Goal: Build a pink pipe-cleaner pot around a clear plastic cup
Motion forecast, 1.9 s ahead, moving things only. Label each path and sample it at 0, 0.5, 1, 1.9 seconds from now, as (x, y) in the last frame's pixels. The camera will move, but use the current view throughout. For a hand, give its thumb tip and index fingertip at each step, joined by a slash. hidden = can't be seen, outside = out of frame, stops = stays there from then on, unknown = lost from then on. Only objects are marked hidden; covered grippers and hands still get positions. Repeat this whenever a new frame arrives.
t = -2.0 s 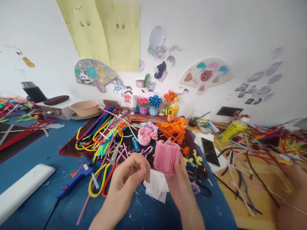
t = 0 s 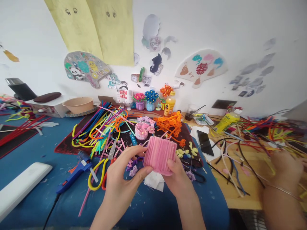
left hand: (150, 165)/(146, 151) (144, 168)/(151, 171) (141, 169)/(152, 170) (146, 168)/(151, 172)
right hand: (167, 159)/(158, 146) (160, 162)/(165, 139) (161, 158)/(164, 137) (156, 163)/(163, 144)

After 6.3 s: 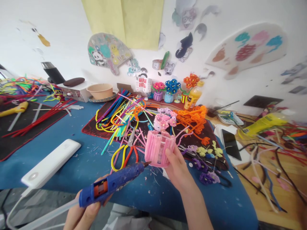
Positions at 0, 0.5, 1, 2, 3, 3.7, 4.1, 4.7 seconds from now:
pink pipe-cleaner covered cup: (159, 149) (159, 149) (165, 148) (175, 154) (180, 155) (184, 155) (191, 150) (213, 99)
blue hot glue gun: hidden hidden (108, 171) (97, 163) (97, 163) (97, 163) (97, 163) hidden
right hand: (166, 148)/(164, 130) (165, 147)/(164, 130) (175, 144)/(168, 131) (186, 150)/(176, 132) (182, 174)/(178, 136) (191, 177)/(182, 137) (196, 174)/(186, 131) (222, 116)/(206, 82)

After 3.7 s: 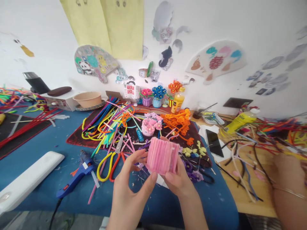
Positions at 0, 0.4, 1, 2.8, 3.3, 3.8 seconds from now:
pink pipe-cleaner covered cup: (163, 157) (168, 151) (177, 106) (183, 95) (182, 98) (190, 95)
left hand: (151, 170)/(144, 152) (156, 164)/(148, 147) (164, 113)/(158, 97) unknown
right hand: (165, 177)/(162, 141) (168, 173)/(165, 134) (181, 120)/(175, 91) (195, 105)/(174, 82) (196, 111)/(180, 87) (201, 110)/(187, 85)

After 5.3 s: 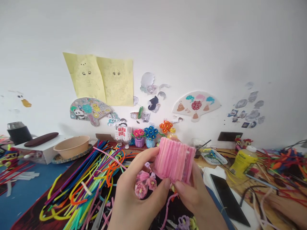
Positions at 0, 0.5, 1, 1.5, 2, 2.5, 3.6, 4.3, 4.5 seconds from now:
pink pipe-cleaner covered cup: (175, 161) (173, 161) (170, 159) (169, 161) (169, 161) (170, 160) (176, 168) (173, 159) (173, 158)
left hand: (166, 174)/(161, 152) (165, 172)/(160, 151) (163, 173)/(157, 154) (167, 171)/(158, 152) (167, 170)/(158, 151) (165, 172)/(158, 153) (169, 182)/(162, 162) (169, 171)/(160, 148) (171, 172)/(161, 146)
right hand: (174, 180)/(175, 145) (186, 176)/(173, 148) (184, 156)/(161, 150) (183, 160)/(161, 149) (179, 160)/(165, 150) unknown

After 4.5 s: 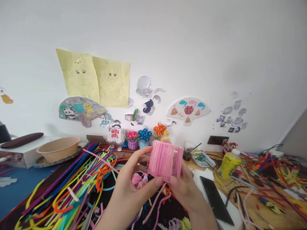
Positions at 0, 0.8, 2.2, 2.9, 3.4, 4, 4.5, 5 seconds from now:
pink pipe-cleaner covered cup: (166, 161) (162, 161) outside (145, 202) (134, 180) (138, 178) (141, 184) (146, 188)
right hand: (170, 178)/(166, 143) (175, 168)/(171, 144) unknown

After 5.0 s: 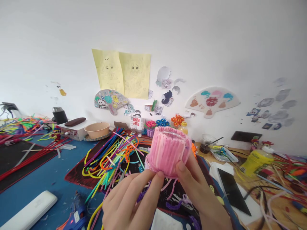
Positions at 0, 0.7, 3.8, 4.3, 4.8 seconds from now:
pink pipe-cleaner covered cup: (169, 152) (172, 154) (174, 163) (170, 163) (170, 166)
left hand: (147, 182)/(159, 177) (148, 193)/(165, 180) (162, 199)/(163, 191) unknown
right hand: (174, 159)/(173, 135) (177, 159)/(178, 136) (181, 198)/(165, 142) (174, 195)/(164, 139) (153, 188)/(158, 171)

